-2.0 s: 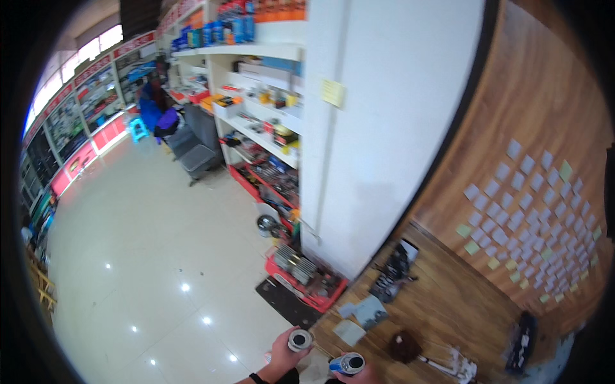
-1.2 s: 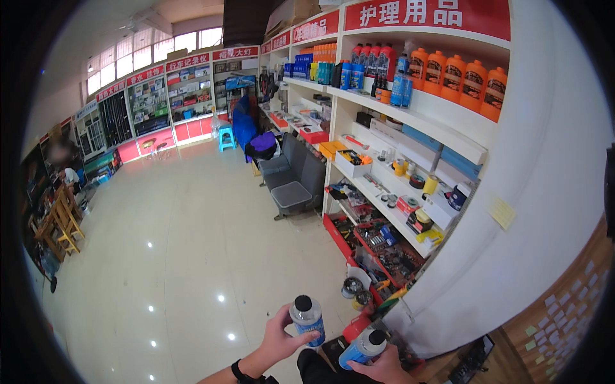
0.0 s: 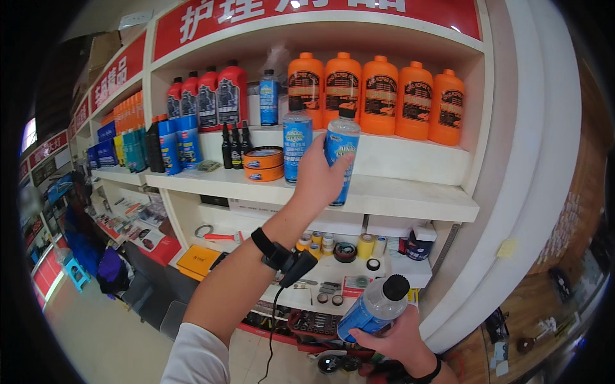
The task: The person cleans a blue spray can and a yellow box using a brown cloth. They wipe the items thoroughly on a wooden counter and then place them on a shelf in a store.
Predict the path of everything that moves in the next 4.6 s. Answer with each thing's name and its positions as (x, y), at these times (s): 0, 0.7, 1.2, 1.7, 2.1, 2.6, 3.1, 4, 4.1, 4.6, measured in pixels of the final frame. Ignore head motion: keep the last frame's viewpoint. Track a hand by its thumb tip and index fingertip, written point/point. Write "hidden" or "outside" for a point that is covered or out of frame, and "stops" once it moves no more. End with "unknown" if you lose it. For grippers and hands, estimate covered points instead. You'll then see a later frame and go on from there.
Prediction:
clear bottle with blue label: (340, 156) (335, 137) (332, 136) (328, 136) (326, 139) hidden hidden hidden hidden hidden
clear bottle with blue label: (373, 310) (374, 274) (373, 271) (368, 270) (368, 237) (329, 150) (326, 146) stops
left hand: (350, 153)/(326, 132) (338, 173)/(343, 146) (337, 165)/(340, 152) (332, 167)/(336, 153) (319, 194)/(331, 176) (323, 206)/(311, 181) (325, 212)/(314, 186) (313, 314)/(311, 294) (320, 345)/(321, 331) outside
right hand: (351, 331)/(364, 297) (359, 301)/(369, 269) (358, 297)/(367, 271) (353, 296)/(364, 268) (351, 255)/(362, 226) (314, 154)/(332, 149) (318, 177)/(334, 172) (354, 313)/(368, 295) (368, 359)/(377, 346) outside

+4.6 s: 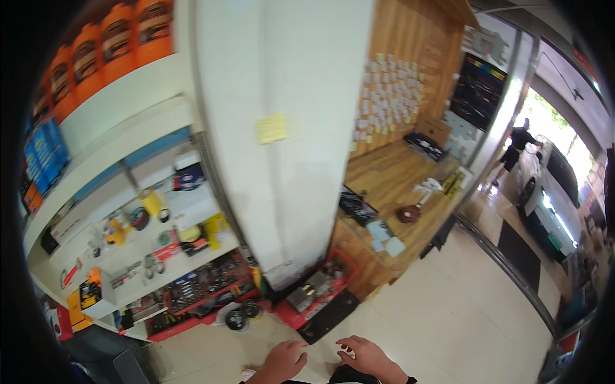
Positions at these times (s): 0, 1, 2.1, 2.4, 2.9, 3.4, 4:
yellow and black box: (454, 180) (454, 180) (454, 180) (453, 180) (448, 194) (444, 196) (436, 198)
yellow and black box: (458, 184) (458, 184) (458, 184) (459, 185) (452, 201) stops
left hand: (307, 355)/(305, 343) (432, 251)/(428, 246) (453, 225)/(449, 225) (454, 229)/(449, 229) (447, 224)/(439, 223) (435, 211)/(423, 210) (426, 209)/(414, 210)
right hand: (339, 353)/(338, 343) (454, 249)/(451, 244) (459, 196)/(445, 183) (456, 197)/(445, 185) (444, 214)/(435, 201) (443, 198)/(438, 188) (439, 194)/(434, 192)

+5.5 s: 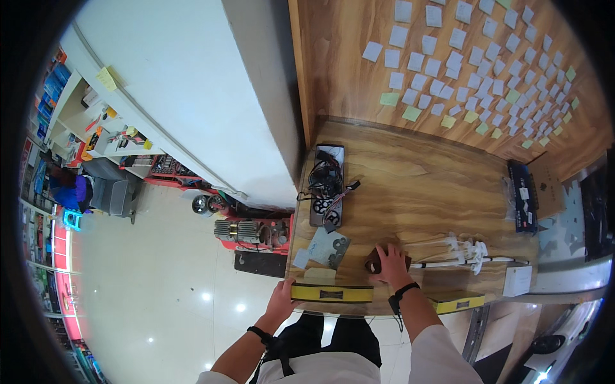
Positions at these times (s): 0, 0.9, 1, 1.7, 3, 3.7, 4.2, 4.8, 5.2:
yellow and black box: (332, 294) (347, 289) (344, 288) (336, 286) (333, 287) (328, 288) (364, 298) (350, 297) (341, 296)
brown cloth: (386, 262) (317, 289) (314, 288) (370, 295) (370, 294) (400, 286) (388, 309) (329, 311) (366, 298)
left hand: (304, 299)/(293, 277) (306, 291)/(308, 271) (297, 277)/(309, 269) (305, 288)/(300, 270) (299, 296)/(289, 264) (354, 293)/(360, 276) (357, 307)/(346, 285) (318, 309)/(317, 295) (322, 307)/(312, 283)
right hand: (372, 272)/(379, 242) (293, 300)/(289, 277) (289, 303)/(289, 280) (349, 306)/(352, 288) (355, 305)/(354, 288) (390, 295)/(396, 275) (384, 317)/(381, 301) (315, 324)/(303, 308) (353, 309)/(348, 293)

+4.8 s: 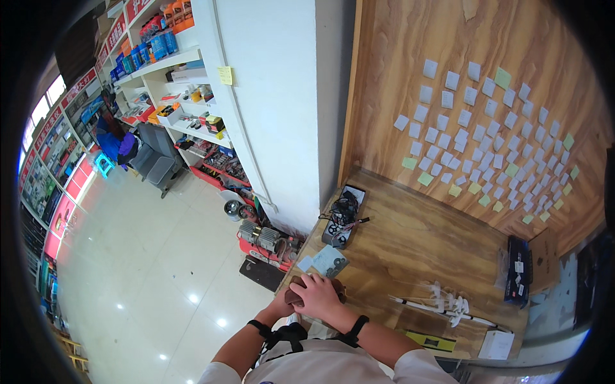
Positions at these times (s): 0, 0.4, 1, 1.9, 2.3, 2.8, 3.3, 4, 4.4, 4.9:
yellow and black box: (332, 296) (325, 294) (324, 295) (325, 293) (326, 295) (342, 296) (341, 303) (337, 306) (343, 304) (333, 303)
brown cloth: (312, 293) (345, 292) (341, 297) (352, 295) (373, 301) (371, 297) (314, 296) (367, 306) (320, 300) (372, 302)
left hand: (303, 301)/(306, 288) (307, 301)/(306, 277) (307, 302)/(307, 279) (307, 303)/(305, 275) (339, 307)/(344, 279) (336, 305)/(334, 281) (311, 305)/(310, 291) (309, 308)/(307, 293) (309, 308)/(306, 292) (304, 308)/(301, 289)
right hand: (297, 302)/(294, 284) (331, 299)/(332, 283) (327, 307)/(327, 291) (342, 301)/(347, 287) (362, 303)/(372, 289) (361, 300)/(371, 286) (302, 305)/(301, 290) (350, 310)/(357, 299) (307, 308)/(308, 295) (357, 307)/(362, 294)

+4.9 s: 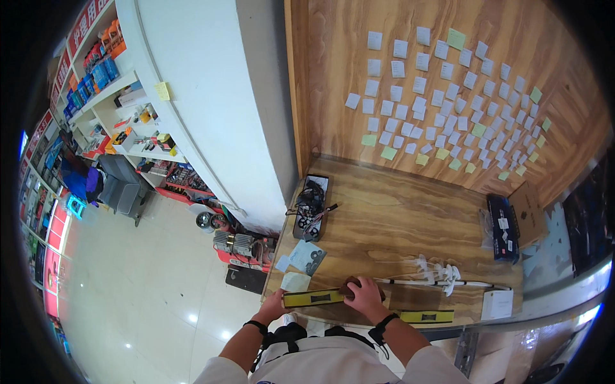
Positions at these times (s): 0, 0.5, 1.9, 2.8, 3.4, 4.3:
yellow and black box: (321, 298) (316, 296) (323, 287) (325, 289) (331, 287) (331, 288)
brown cloth: (359, 290) (375, 290) (343, 275) (348, 283) (313, 279) (320, 304)
left hand: (294, 309)/(286, 290) (337, 300)/(340, 281) (316, 298)/(309, 278) (307, 299)/(306, 296) (306, 309)/(286, 276) (302, 312)/(292, 276)
right hand: (345, 298)/(348, 284) (366, 289)/(375, 277) (332, 280)/(334, 267) (342, 288)/(344, 275) (302, 290)/(296, 274) (316, 303)/(310, 291)

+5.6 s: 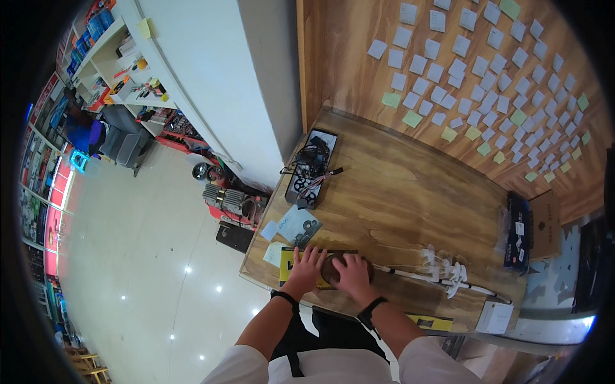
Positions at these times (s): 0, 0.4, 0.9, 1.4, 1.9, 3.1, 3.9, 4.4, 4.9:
yellow and black box: (320, 270) (319, 267) (330, 265) (293, 271) (318, 265) stops
brown cloth: (344, 271) (344, 306) (360, 291) (308, 290) (343, 280) (301, 293) (329, 290) (354, 247) (341, 301)
left hand: (317, 283)/(323, 248) (317, 283)/(324, 246) (328, 279)/(309, 243) (288, 278)/(301, 274) (322, 290)/(319, 288) (285, 286)/(280, 245) (304, 285)/(300, 243) (304, 285)/(299, 242) (304, 283)/(304, 245)
right hand: (332, 276)/(333, 257) (335, 313)/(335, 296) (351, 284)/(356, 265) (307, 296)/(298, 277) (334, 291)/(326, 271) (290, 305)/(284, 288) (314, 303)/(311, 286) (336, 256)/(339, 237) (334, 306)/(340, 288)

